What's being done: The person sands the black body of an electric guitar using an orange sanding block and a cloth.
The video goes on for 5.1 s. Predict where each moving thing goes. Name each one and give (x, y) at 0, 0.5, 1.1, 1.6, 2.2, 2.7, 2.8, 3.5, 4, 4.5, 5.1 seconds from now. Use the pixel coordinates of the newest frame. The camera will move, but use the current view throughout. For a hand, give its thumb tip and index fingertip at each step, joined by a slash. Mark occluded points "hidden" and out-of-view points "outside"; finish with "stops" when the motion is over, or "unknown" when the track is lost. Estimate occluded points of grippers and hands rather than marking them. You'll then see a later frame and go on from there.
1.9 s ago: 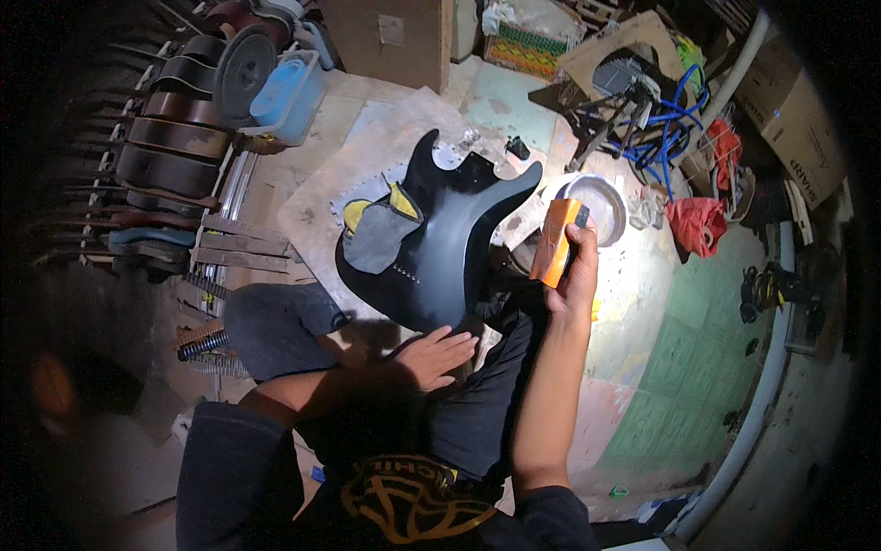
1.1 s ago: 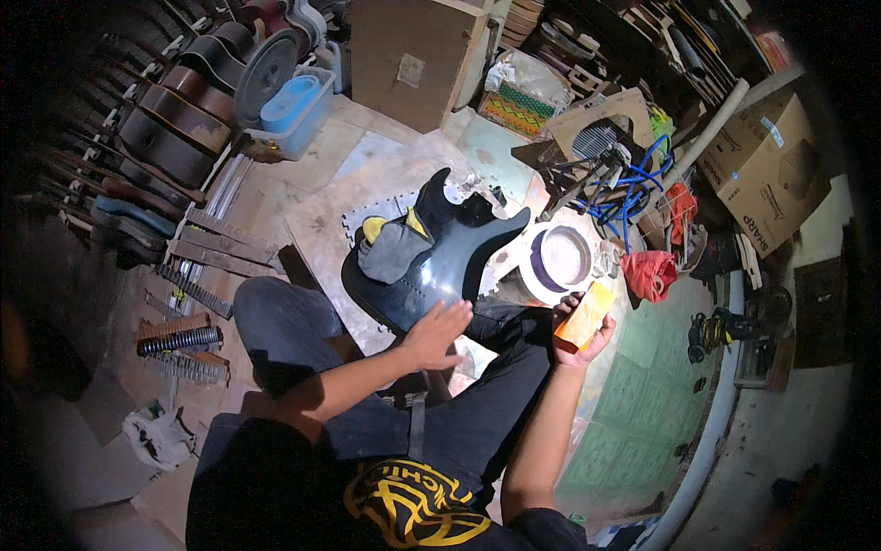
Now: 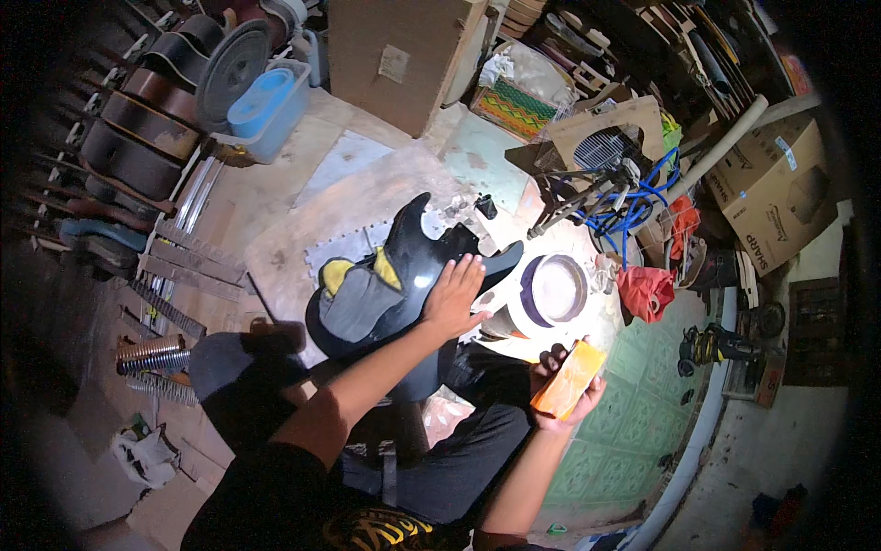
left hand: (491, 314)/(483, 267) (512, 272)/(523, 245) (429, 415)/(447, 382) (436, 423)/(452, 380) (447, 401)/(446, 352) (449, 403)/(452, 352) (445, 374)/(437, 324) (448, 343)/(430, 293) (439, 368)/(430, 318) (432, 385)/(425, 332) (427, 374)/(414, 318)

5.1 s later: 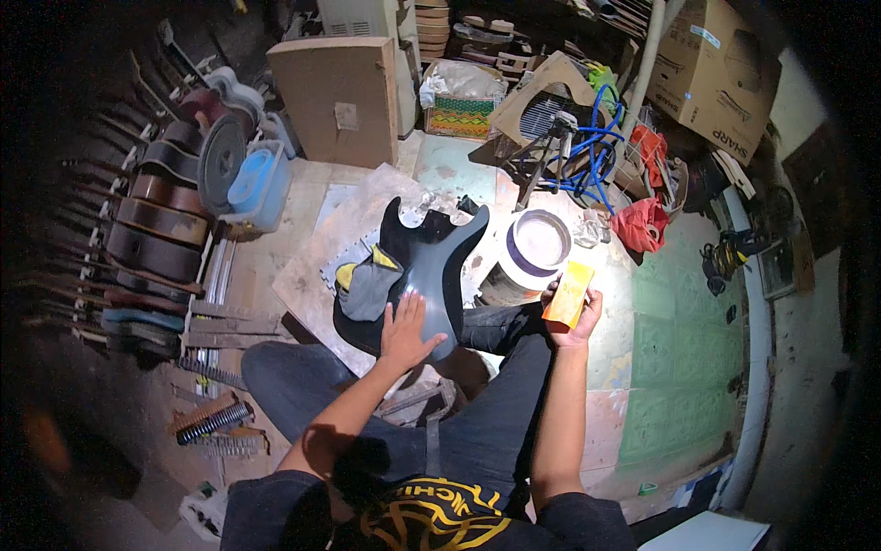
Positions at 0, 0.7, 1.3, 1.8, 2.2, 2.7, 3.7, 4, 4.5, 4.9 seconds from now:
orange sanding block: (569, 293) (567, 299) (454, 354) (444, 352) (438, 345) (440, 337) (437, 331) stops
left hand: (449, 344)/(424, 300) (445, 355)/(420, 310) (432, 357)/(432, 335) (431, 339)/(428, 328) (419, 329)/(416, 329) (422, 337)/(420, 341) (425, 336)/(431, 326) (424, 333)/(430, 335) (421, 331)/(427, 330) (421, 331)/(428, 328)
right hand: (590, 288)/(571, 268) (586, 290)/(565, 272) (469, 337)/(448, 322) (453, 334)/(432, 333) (459, 325)/(431, 332) (459, 327)/(448, 321) (432, 343)/(450, 315) stops

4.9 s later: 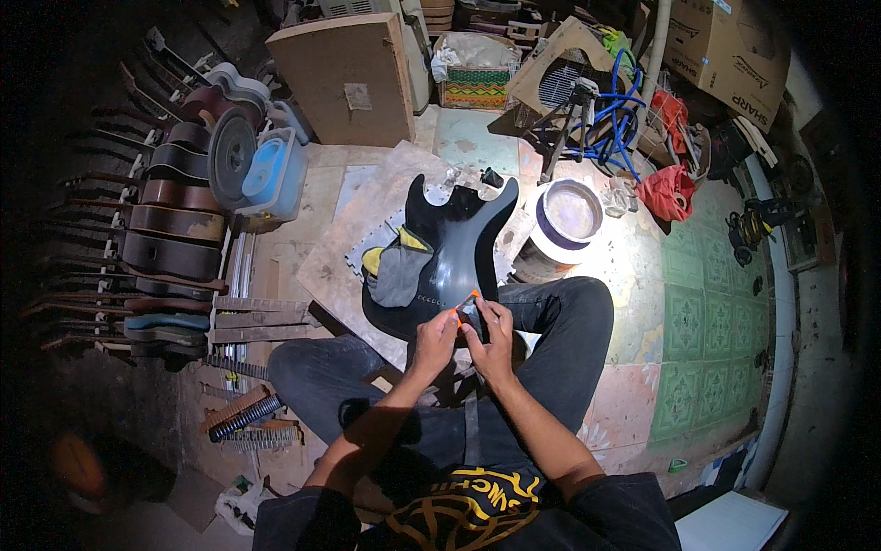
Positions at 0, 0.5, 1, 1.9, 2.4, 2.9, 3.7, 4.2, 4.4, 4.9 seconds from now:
black electric guitar body: (440, 258) (440, 258) (440, 258) (440, 258) (440, 258) (452, 254) (427, 256) (406, 249) stops
grey and yellow cloth: (395, 267) (395, 267) (395, 267) (395, 267) (395, 267) (395, 267) (395, 267) (395, 267) (420, 301) (376, 284)
orange sanding block: (468, 314) (467, 314) (477, 319) (457, 332) (574, 217) (570, 221) (572, 209) (502, 229) (485, 225) (471, 300)
left hand: (454, 314)/(461, 310) (452, 315)/(457, 309) (454, 319)/(463, 316) (449, 337)/(443, 300) (429, 263)/(419, 231) (422, 232)/(428, 199) (385, 237)/(362, 238) (406, 285)/(388, 280) (458, 307)/(452, 284) (417, 265)/(387, 242)
right hand: (468, 327)/(480, 301) (466, 328)/(478, 301) (473, 322)/(488, 294) (445, 350)/(456, 309) (565, 227)/(575, 202) (570, 230)/(571, 207) (563, 214)/(572, 198) (493, 237)/(504, 211) (481, 231)/(492, 207) (470, 292)/(474, 276)

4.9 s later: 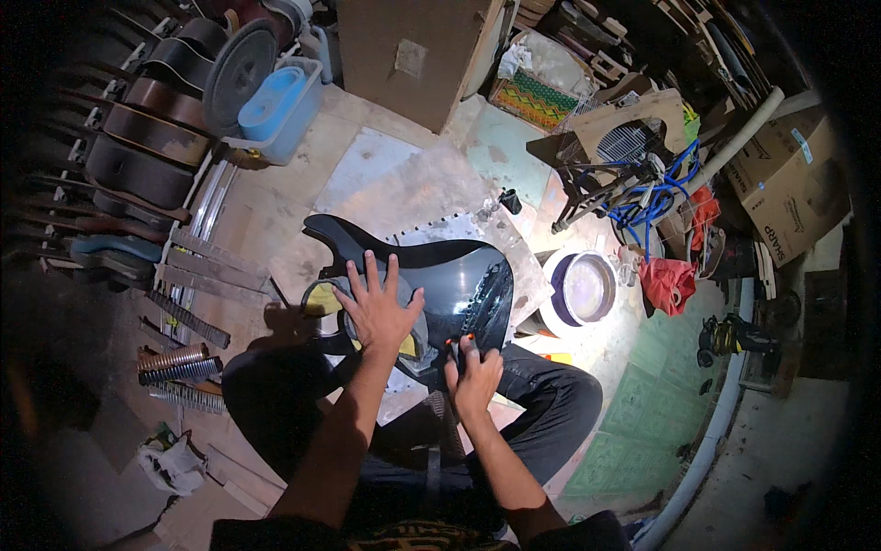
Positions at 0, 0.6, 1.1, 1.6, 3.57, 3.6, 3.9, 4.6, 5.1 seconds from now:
black electric guitar body: (429, 296) (438, 292) (427, 290) (428, 289) (423, 293) (423, 293) (421, 294) (422, 297) (410, 290)
orange sanding block: (463, 353) (526, 265) (496, 309) (487, 348) (487, 353) (489, 347) (493, 325) (514, 257) (462, 329)
right hand: (464, 344)/(474, 328) (511, 278)/(528, 265) (486, 318)/(503, 302) (480, 340)/(498, 321) (477, 347)/(494, 329) (479, 341)/(497, 324) (489, 323)/(505, 306) (496, 273)/(515, 264) (471, 315)/(486, 307)

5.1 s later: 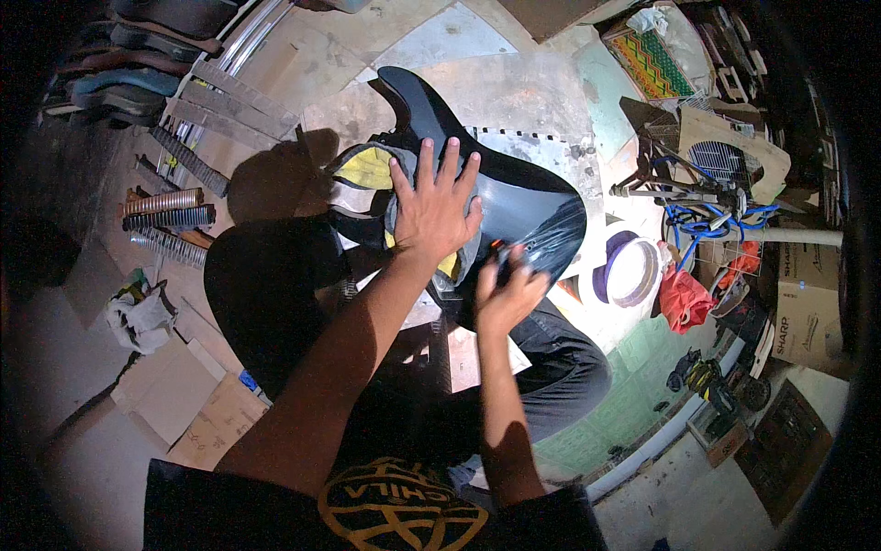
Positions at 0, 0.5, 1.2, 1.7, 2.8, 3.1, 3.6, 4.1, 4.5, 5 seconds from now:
orange sanding block: (507, 260) (562, 238) (560, 241) (561, 241) (520, 271) (565, 238) (529, 248) (581, 214) (548, 244) (559, 250)
right hand: (523, 251)/(541, 249) (548, 233)/(572, 227) (548, 235)/(571, 230) (547, 241)/(569, 233) (531, 257)/(556, 249) (548, 238)/(571, 233) (538, 244)/(556, 235) (560, 225)/(580, 226) (534, 241)/(562, 234) (556, 241)/(581, 239)

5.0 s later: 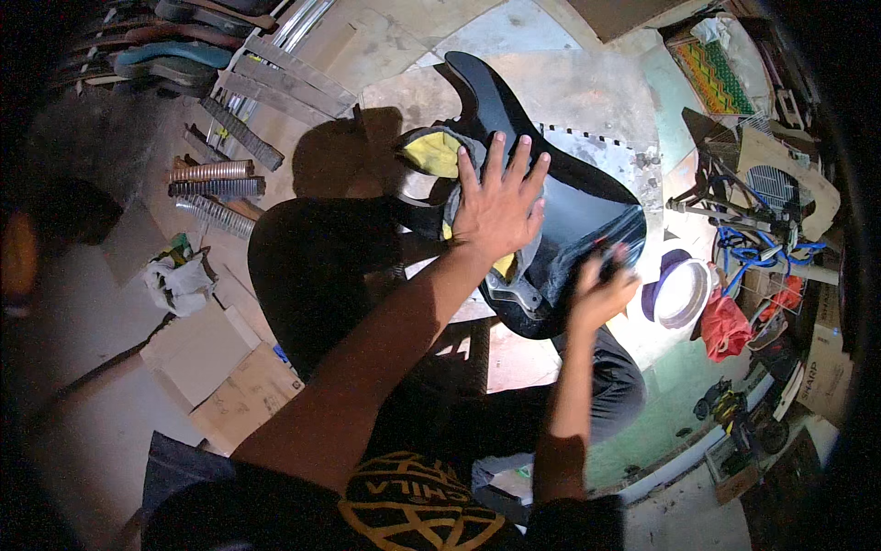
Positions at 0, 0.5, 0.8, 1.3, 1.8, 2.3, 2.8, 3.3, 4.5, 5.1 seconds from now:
orange sanding block: (610, 259) (647, 237) (638, 243) (604, 275) (586, 288) (637, 240) (564, 291) (628, 241) (627, 234) (644, 219)
right hand: (608, 249)/(632, 250) (622, 242)/(645, 247) (611, 250)/(631, 255) (598, 266)/(617, 269) (584, 275)/(612, 273) (624, 236)/(650, 236) (549, 287)/(579, 279) (611, 240)/(634, 235) (607, 233)/(628, 234) (629, 212)/(649, 215)

